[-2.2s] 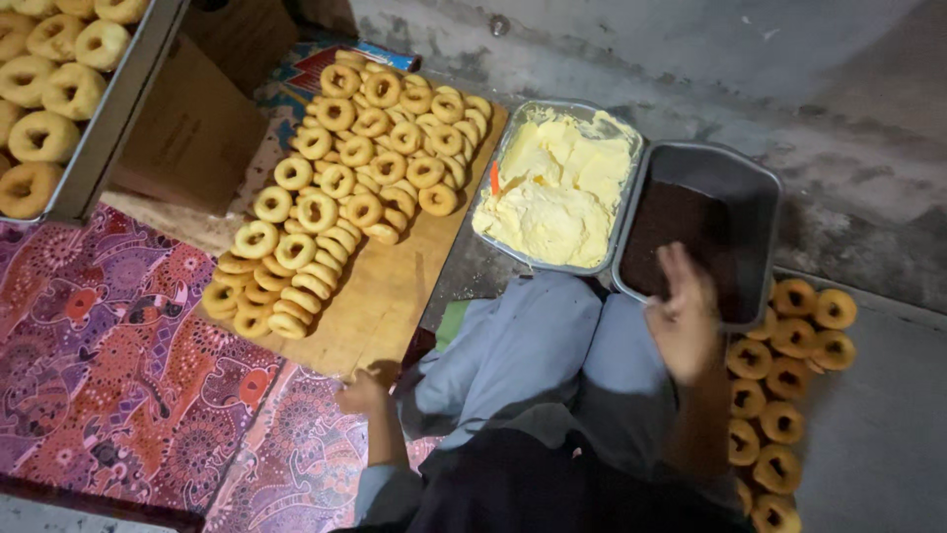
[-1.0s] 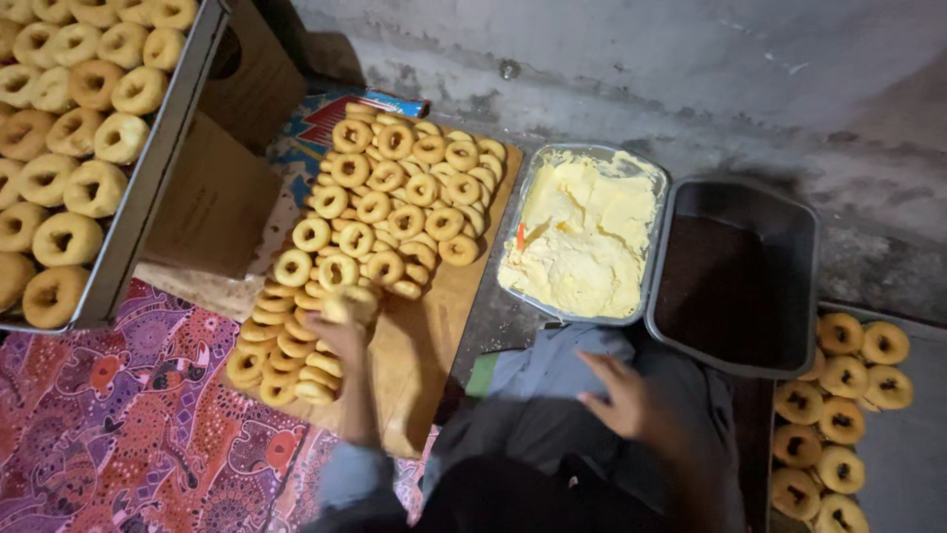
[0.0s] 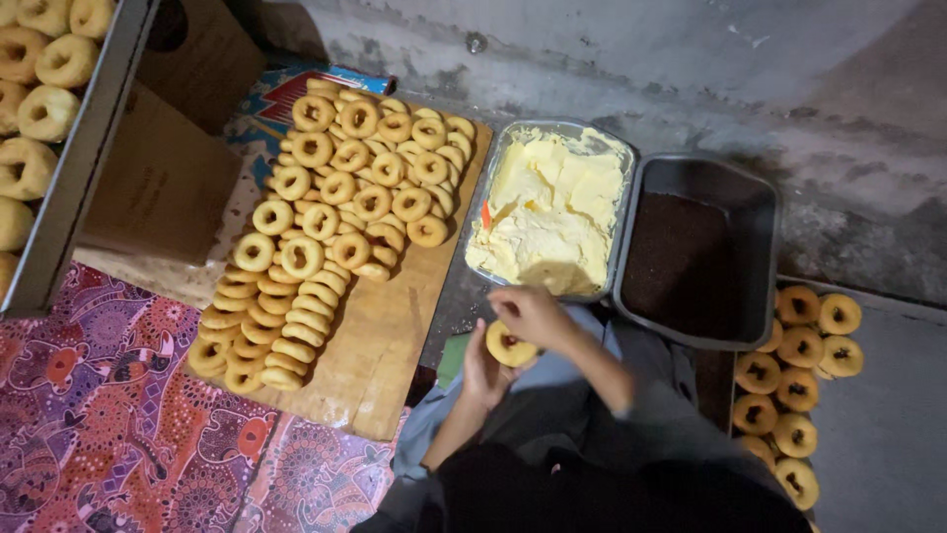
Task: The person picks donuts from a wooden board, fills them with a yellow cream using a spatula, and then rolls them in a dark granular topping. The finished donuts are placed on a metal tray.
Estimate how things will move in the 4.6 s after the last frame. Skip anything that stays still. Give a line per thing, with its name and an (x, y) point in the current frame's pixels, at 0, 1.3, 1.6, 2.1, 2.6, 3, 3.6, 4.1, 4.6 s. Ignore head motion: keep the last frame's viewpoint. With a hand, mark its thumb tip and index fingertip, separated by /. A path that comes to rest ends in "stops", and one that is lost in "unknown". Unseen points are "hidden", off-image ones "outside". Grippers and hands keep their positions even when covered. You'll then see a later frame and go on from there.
orange-handled spatula: (487, 219) (568, 189) (564, 208) (597, 231) (595, 281) (535, 276) (537, 275) (510, 255) (481, 234)
golden ring donut: (512, 342) (588, 347) (595, 348) (591, 352) (534, 382) (535, 377) (536, 379) (521, 349) (490, 314)
golden ring donut: hidden (573, 357) (580, 361) (571, 367) (523, 404) (530, 400) (531, 402) (516, 369) (474, 303)
left hand: (484, 323)/(514, 323) (582, 346)/(594, 333) (581, 346)/(592, 331) (577, 345)/(588, 336) (521, 377)/(532, 370) (527, 378)/(532, 367) (527, 379)/(531, 368) (499, 345)/(512, 340) (452, 303)/(480, 293)
right hand: (495, 309)/(490, 304) (587, 190)/(580, 184) (574, 210)/(575, 203) (629, 248)/(619, 236) (626, 307)/(614, 287) (560, 320)/(550, 293) (561, 300)/(552, 280) (460, 226)/(450, 215) (495, 340)/(489, 317)

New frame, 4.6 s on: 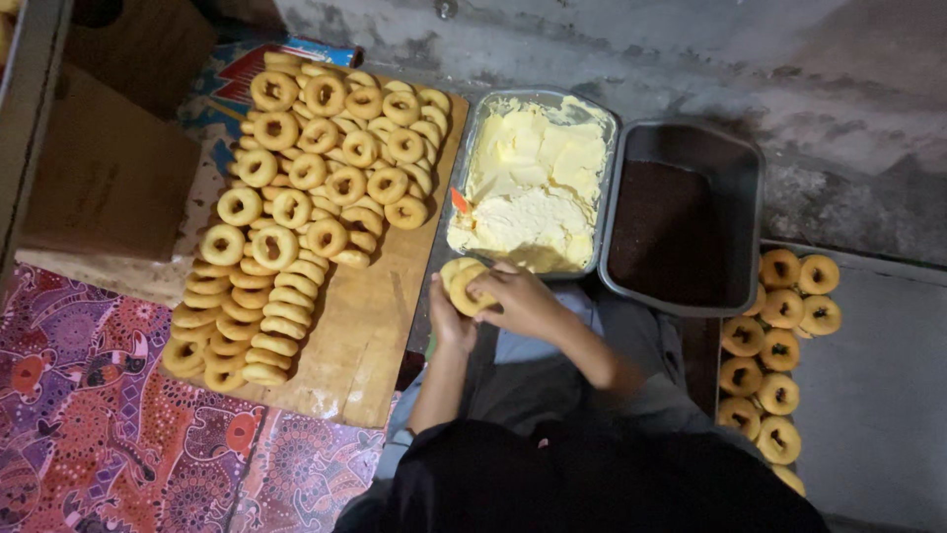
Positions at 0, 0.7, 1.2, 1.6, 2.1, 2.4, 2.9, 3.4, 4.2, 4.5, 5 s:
golden ring donut: (473, 289) (482, 263) (512, 232) (510, 266) (547, 302) (583, 299) (677, 262) (700, 272) (778, 302) (886, 394) (813, 355)
golden ring donut: (456, 277) (467, 282) (482, 281) (485, 296) (520, 300) (558, 294) (589, 292) (651, 229) (752, 308) hidden hidden
left hand: (433, 278)/(462, 266) (445, 274)/(471, 262) (450, 276)/(477, 266) (457, 279)/(481, 272) (497, 282)/(526, 275) (546, 296)/(556, 282) (569, 282)/(587, 276) (654, 229)/(649, 222) (681, 271)/(680, 268) (497, 293)/(504, 285) (374, 302)/(362, 308)
right hand: (480, 316)/(473, 292) (496, 281)/(487, 268) (510, 261)/(500, 249) (510, 288)/(503, 275) (558, 320)/(556, 303) (577, 317)/(589, 291) (662, 282)/(662, 264) (718, 281)/(718, 270) (785, 312)/(776, 304) (890, 391)/(889, 390) (810, 334)/(830, 338)

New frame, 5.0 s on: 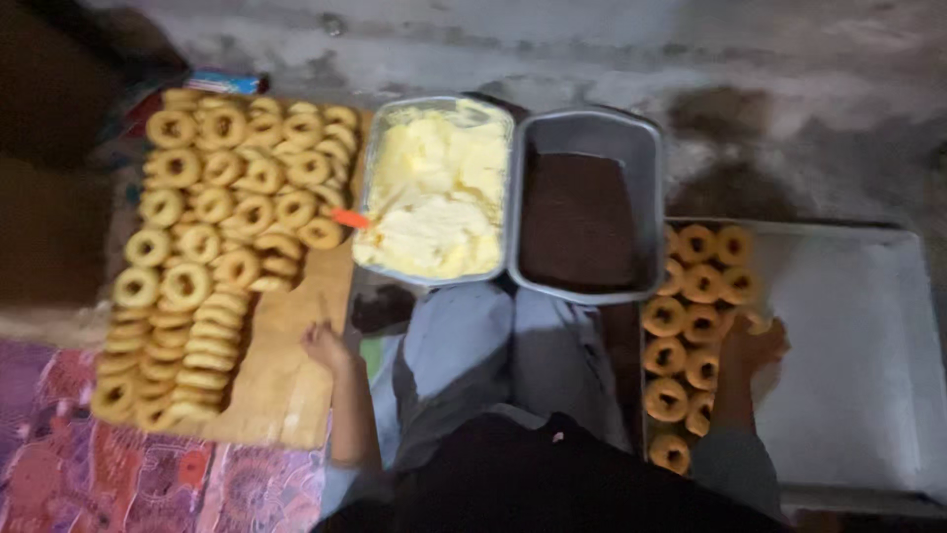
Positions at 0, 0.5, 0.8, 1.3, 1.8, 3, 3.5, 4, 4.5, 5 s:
golden ring donut: (269, 283) (269, 283) (329, 280) (510, 298) (448, 243) (430, 277) (464, 252) (615, 237) (611, 235) (750, 323)
golden ring donut: (235, 268) (258, 261) (294, 282) (430, 336) (400, 311) (417, 283) (439, 283) (575, 233) (590, 252) hidden
left hand: (323, 314)/(311, 321) (262, 253)/(273, 255) (298, 289)/(304, 276) (429, 323)/(425, 310) (379, 300)/(409, 287) (408, 282)/(426, 270) (425, 286)/(440, 271) (565, 251)/(561, 248) (573, 240)/(589, 235) (548, 262)/(553, 251)
right hand: (746, 301)/(767, 303) (599, 265)/(607, 254) (531, 308)/(530, 297) (506, 303)/(508, 284) (452, 267)/(445, 250) (448, 293)/(436, 277) (476, 274)/(471, 258) (623, 241)/(626, 233) (616, 252)/(627, 235) (764, 326)/(755, 317)

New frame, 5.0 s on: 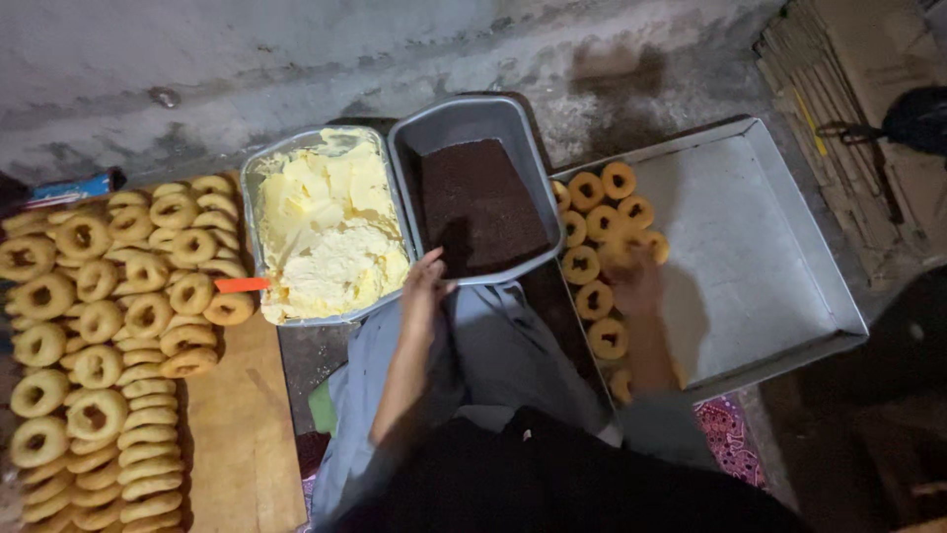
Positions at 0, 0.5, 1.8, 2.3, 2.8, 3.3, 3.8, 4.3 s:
golden ring donut: (624, 249) (641, 283) (630, 287) stops
golden ring donut: (188, 339) (188, 339) (367, 332) (326, 298) (314, 320) (381, 284) (397, 304) (424, 292)
golden ring donut: (188, 363) (188, 363) (332, 368) (308, 349) (296, 349) (326, 352) (340, 354) (319, 367)
left hand: (433, 268)/(436, 256) (229, 432)/(231, 434) (312, 361)/(313, 359) (268, 357)/(301, 331) (273, 358)/(289, 326) (282, 361)/(311, 332) (298, 355)/(330, 329) (277, 378)/(311, 342)
right hand: (639, 246)/(630, 242) (648, 275)/(650, 274) (349, 356)/(344, 332) (313, 327)/(292, 320) (301, 341)/(283, 332) (383, 276)/(353, 282) (395, 295)/(372, 292) (428, 274)/(402, 282)

